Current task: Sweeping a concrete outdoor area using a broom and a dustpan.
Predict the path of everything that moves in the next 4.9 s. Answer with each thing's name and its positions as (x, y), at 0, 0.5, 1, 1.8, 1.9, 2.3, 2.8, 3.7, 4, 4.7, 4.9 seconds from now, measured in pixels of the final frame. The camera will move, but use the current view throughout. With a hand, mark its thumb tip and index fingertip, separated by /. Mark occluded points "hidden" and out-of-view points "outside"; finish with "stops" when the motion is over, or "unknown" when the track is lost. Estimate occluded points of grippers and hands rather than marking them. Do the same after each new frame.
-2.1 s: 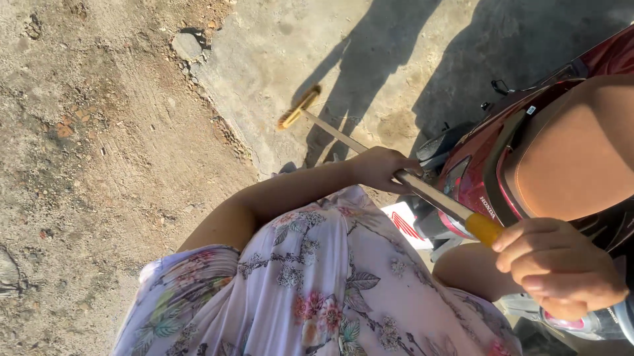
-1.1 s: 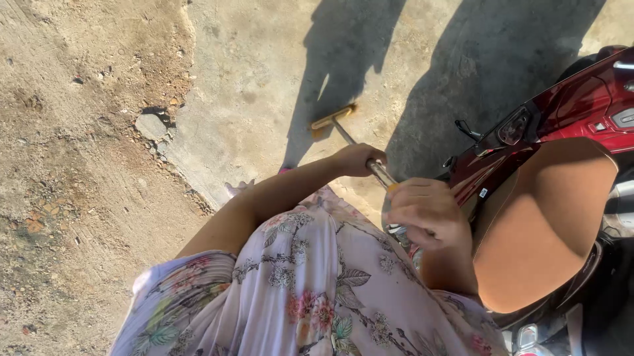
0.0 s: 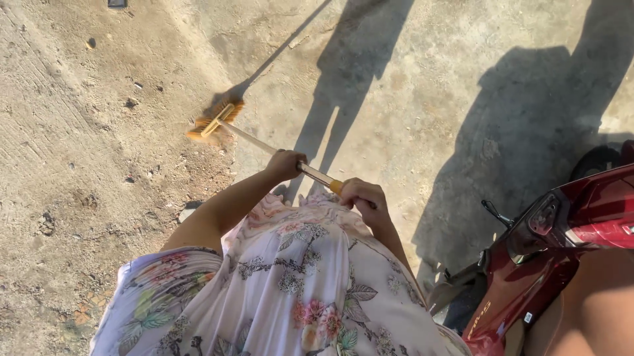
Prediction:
yellow broom with metal handle: (263, 145) (347, 45) outside outside outside outside outside outside outside outside outside
left hand: (306, 167)/(309, 163) (376, 87)/(385, 83) (360, 16)/(364, 8) outside outside outside outside outside outside outside outside
right hand: (357, 204)/(345, 201) (400, 66)/(390, 58) outside outside outside outside outside outside outside outside outside

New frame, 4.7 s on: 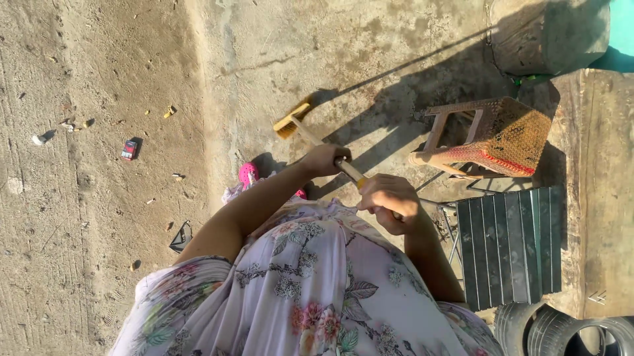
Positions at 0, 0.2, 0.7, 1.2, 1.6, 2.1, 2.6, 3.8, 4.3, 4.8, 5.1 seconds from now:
yellow broom with metal handle: (312, 138) (243, 100) (294, 7) outside outside outside outside outside outside outside outside
left hand: (344, 169)/(346, 161) (287, 130)/(288, 127) (336, 82)/(347, 77) (258, 4)/outside outside outside outside outside outside outside outside
right hand: (380, 207)/(365, 206) (325, 152)/(314, 152) (313, 6)/outside outside outside outside outside outside outside outside outside

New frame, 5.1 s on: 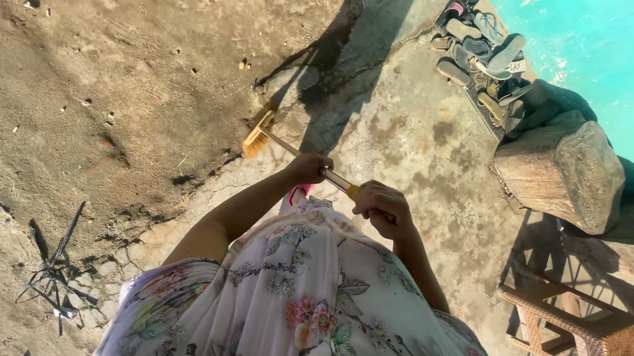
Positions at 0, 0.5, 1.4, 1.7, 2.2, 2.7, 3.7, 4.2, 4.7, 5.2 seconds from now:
yellow broom with metal handle: (291, 149) (297, 88) outside outside outside outside outside outside outside outside
left hand: (324, 171)/(331, 168) (335, 130)/(335, 122) outside outside outside outside outside outside outside outside
right hand: (371, 212)/(359, 209) (507, 87)/(508, 82) outside outside outside outside outside outside outside outside

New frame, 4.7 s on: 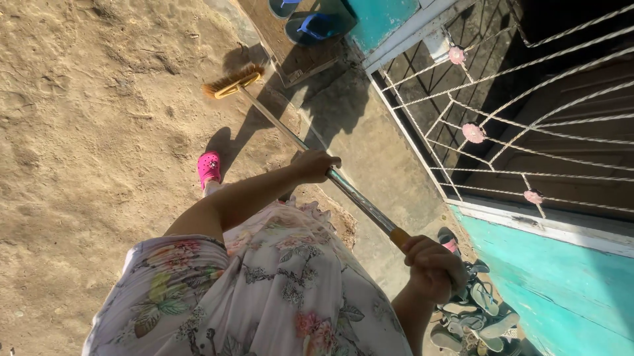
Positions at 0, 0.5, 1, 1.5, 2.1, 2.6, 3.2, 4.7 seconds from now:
yellow broom with metal handle: (291, 136) (201, 38) outside outside outside outside outside outside
left hand: (330, 173)/(338, 168) (264, 98)/(268, 93) (218, 24)/(227, 15) outside outside outside outside outside
right hand: (438, 263)/(426, 262) (290, 120)/(276, 123) outside outside outside outside outside outside

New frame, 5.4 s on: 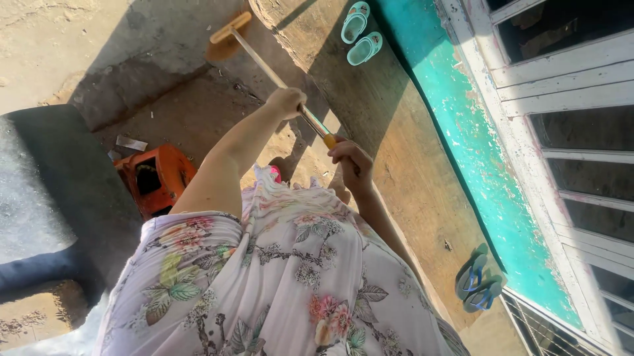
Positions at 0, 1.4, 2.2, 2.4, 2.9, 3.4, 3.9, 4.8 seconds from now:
yellow broom with metal handle: (273, 77) (325, 134) outside (143, 16) outside outside outside outside
left hand: (306, 112)/(304, 109) (386, 175)/(399, 162) (300, 31)/(298, 23) (216, 35)/(219, 26) outside (99, 3)/outside outside outside

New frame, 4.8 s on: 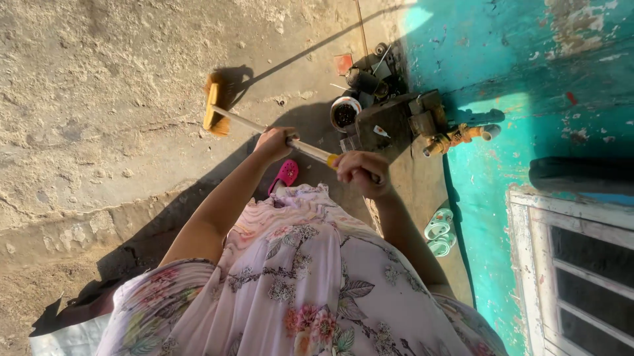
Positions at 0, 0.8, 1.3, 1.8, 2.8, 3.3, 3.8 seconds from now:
yellow broom with metal handle: (255, 127) (281, 47) outside outside outside outside outside
left hand: (293, 141)/(299, 137) (318, 86)/(321, 86) (393, 42)/(399, 27) outside outside outside outside
right hand: (353, 169)/(348, 170) (384, 81)/(375, 80) outside outside outside outside outside

